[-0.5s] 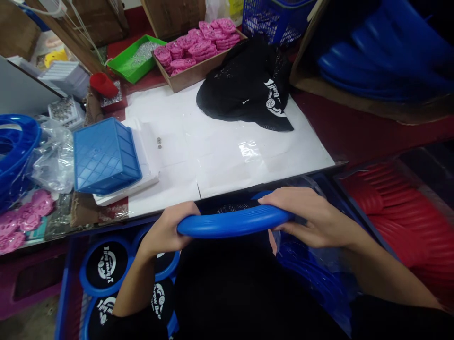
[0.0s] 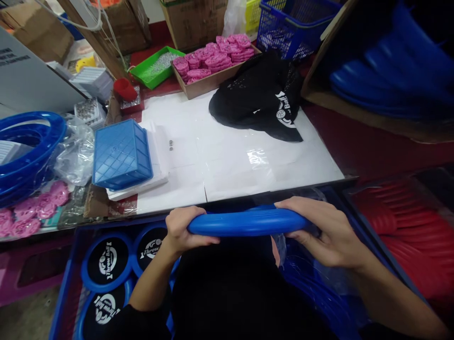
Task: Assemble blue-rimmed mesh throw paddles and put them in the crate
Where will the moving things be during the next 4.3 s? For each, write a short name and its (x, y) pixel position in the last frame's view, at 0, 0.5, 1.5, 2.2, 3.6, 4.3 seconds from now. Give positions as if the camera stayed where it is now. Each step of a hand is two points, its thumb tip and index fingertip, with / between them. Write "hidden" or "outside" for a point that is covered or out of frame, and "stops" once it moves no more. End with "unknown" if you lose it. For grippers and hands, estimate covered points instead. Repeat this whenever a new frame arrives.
blue-rimmed black mesh paddle: (247, 222) (248, 228) (249, 227) (245, 231) (264, 200) (264, 243)
left hand: (220, 245)/(206, 217) (252, 251)/(246, 219) (223, 241)/(216, 214) (197, 233)/(204, 210) (196, 230)/(199, 199) (236, 266)/(228, 225)
right hand: (286, 229)/(274, 209) (264, 245)/(251, 225) (279, 257)/(259, 215) (271, 261)/(250, 221) (318, 220)/(305, 189) (294, 290)/(264, 232)

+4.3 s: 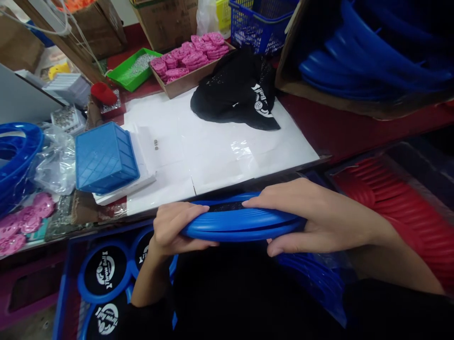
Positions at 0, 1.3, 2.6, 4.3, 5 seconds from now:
blue-rimmed black mesh paddle: (241, 220) (231, 220) (233, 116) (211, 101) (218, 109)
left hand: (219, 245)/(209, 210) (224, 245)/(211, 207) (186, 136)/(169, 107) outside/(194, 51) (232, 122)/(213, 105)
right hand: (266, 254)/(240, 210) (248, 233)/(238, 209) unknown

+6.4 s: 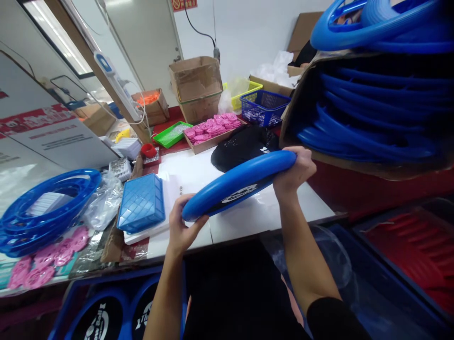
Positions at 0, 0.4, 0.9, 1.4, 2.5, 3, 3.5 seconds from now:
blue-rimmed black mesh paddle: (238, 186) (239, 199) (216, 200) (218, 205) (229, 195) (246, 217) (168, 317)
left hand: (205, 213)/(193, 198) (225, 223)/(214, 198) (197, 225)/(194, 205) (207, 226)/(206, 208) (220, 226)/(215, 219) (230, 229)/(231, 206) outside/(89, 336)
right hand: (307, 150)/(278, 156) (283, 179)/(260, 171) (246, 213)/(239, 192) (237, 217)/(232, 201) (268, 219)/(255, 214) (274, 214)/(248, 213) (227, 278)/(214, 247)

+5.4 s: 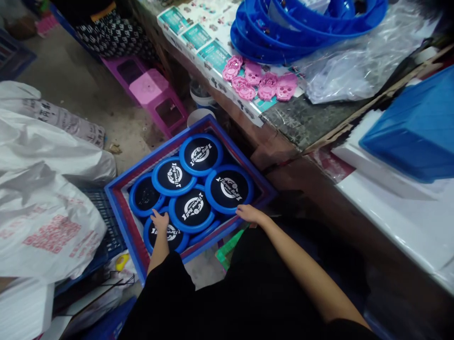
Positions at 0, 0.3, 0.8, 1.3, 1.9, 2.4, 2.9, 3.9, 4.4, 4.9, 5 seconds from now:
left hand: (163, 206)/(158, 206) (195, 213)/(191, 209) (315, 224)/(320, 214) (393, 285)/outside outside unknown

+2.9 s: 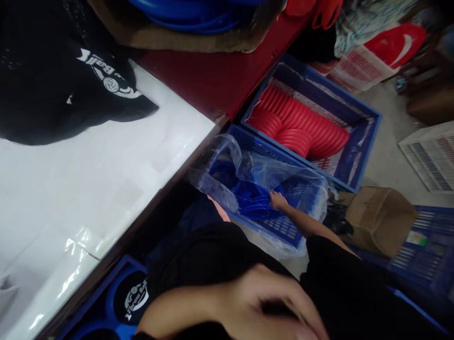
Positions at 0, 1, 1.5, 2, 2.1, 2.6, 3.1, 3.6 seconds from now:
blue plastic rim ring: hidden (261, 208) (260, 208) (300, 185) (274, 175) (162, 190) outside outside
left hand: (294, 302)/(295, 309) (218, 218)/(220, 225) (218, 216)/(220, 224) (225, 218)/(216, 196) (200, 210)/(192, 189) unknown
right hand: (267, 201)/(268, 196) (261, 215)/(263, 209) (263, 217)/(264, 213) (333, 153)/(311, 140) (324, 115)/(293, 112) unknown

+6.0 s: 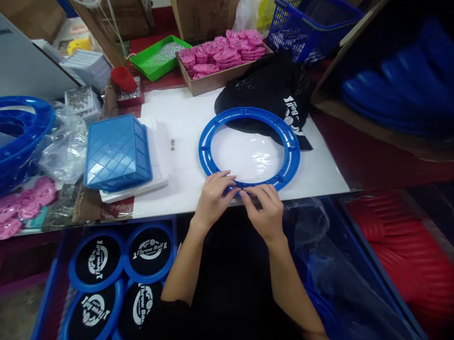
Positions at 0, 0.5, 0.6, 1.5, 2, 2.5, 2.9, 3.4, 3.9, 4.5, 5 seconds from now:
left hand: (238, 187)/(236, 186) (241, 186)/(240, 188) (241, 184)/(240, 188) (240, 189)/(246, 187) (243, 191)/(248, 188) (244, 189)/(247, 188) (244, 190)/(246, 188) (244, 191)/(249, 188) stops
right hand: (243, 191)/(241, 191) (251, 184)/(250, 195) (251, 184)/(250, 196) stops

